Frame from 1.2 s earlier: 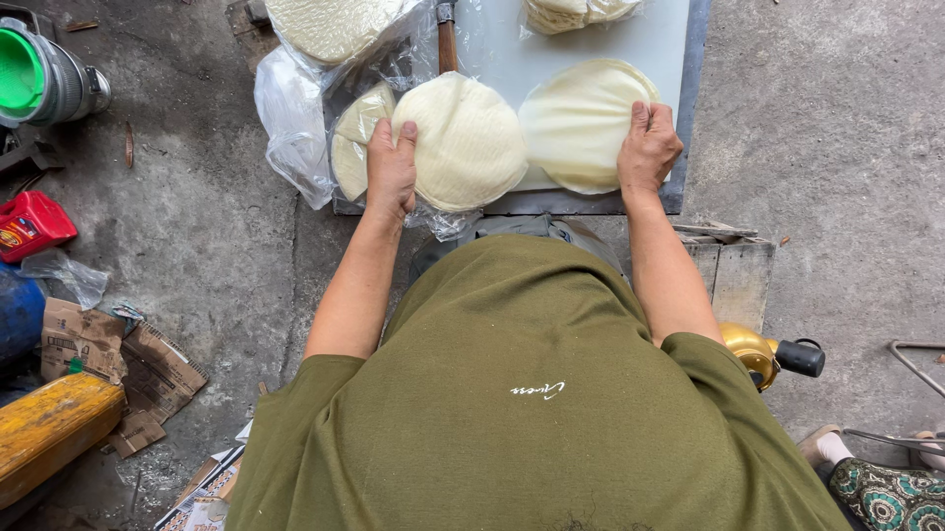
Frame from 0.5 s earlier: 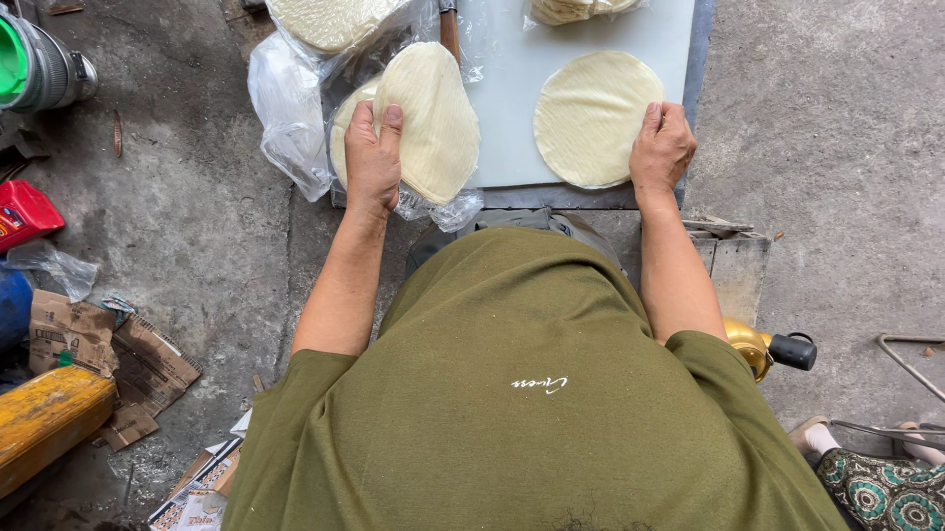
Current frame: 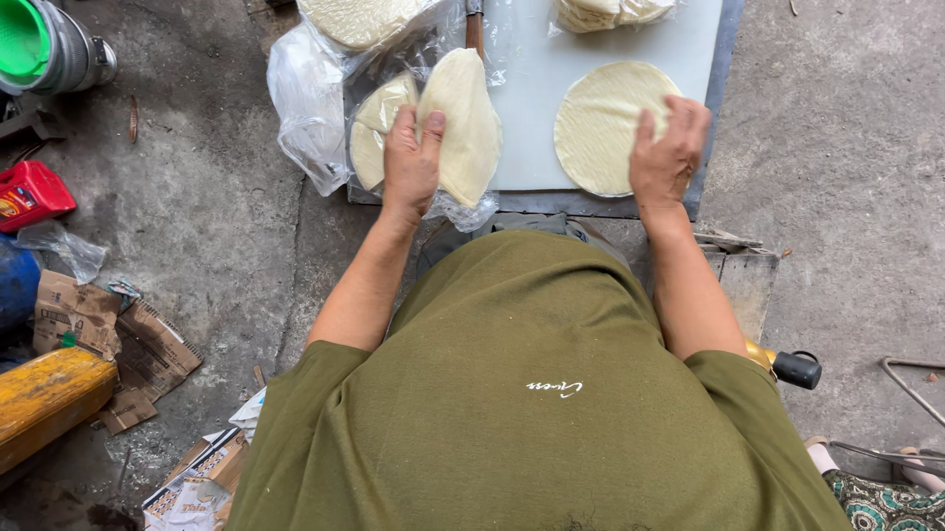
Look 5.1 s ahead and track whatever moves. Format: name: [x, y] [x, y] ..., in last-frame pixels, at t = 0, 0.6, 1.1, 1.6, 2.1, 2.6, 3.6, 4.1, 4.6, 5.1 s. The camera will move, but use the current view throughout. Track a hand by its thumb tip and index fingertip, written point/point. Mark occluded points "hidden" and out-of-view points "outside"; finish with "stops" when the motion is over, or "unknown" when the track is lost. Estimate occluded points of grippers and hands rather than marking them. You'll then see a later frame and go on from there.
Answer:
stack of round pale wrappers: [461, 127] [493, 132] [511, 128] [503, 139] [495, 132] [494, 136] [502, 141] [488, 152] [487, 142] [502, 135]
left hand: [438, 113]/[445, 115] [479, 133]/[493, 141] [495, 140]/[504, 143] [512, 138]/[490, 124] [509, 148]/[498, 143] [488, 137]/[485, 143] [499, 146]/[491, 150] [490, 129]/[479, 138] [489, 133]/[477, 143] [497, 149]/[485, 156]
right hand: [651, 112]/[667, 98] [505, 120]/[505, 113] [527, 115]/[526, 113] [515, 115]/[513, 122] [515, 127]/[508, 129] [503, 139]/[501, 141] [509, 130]/[510, 134] [493, 147]/[495, 144] [495, 145]/[498, 140] [509, 116]/[509, 110]

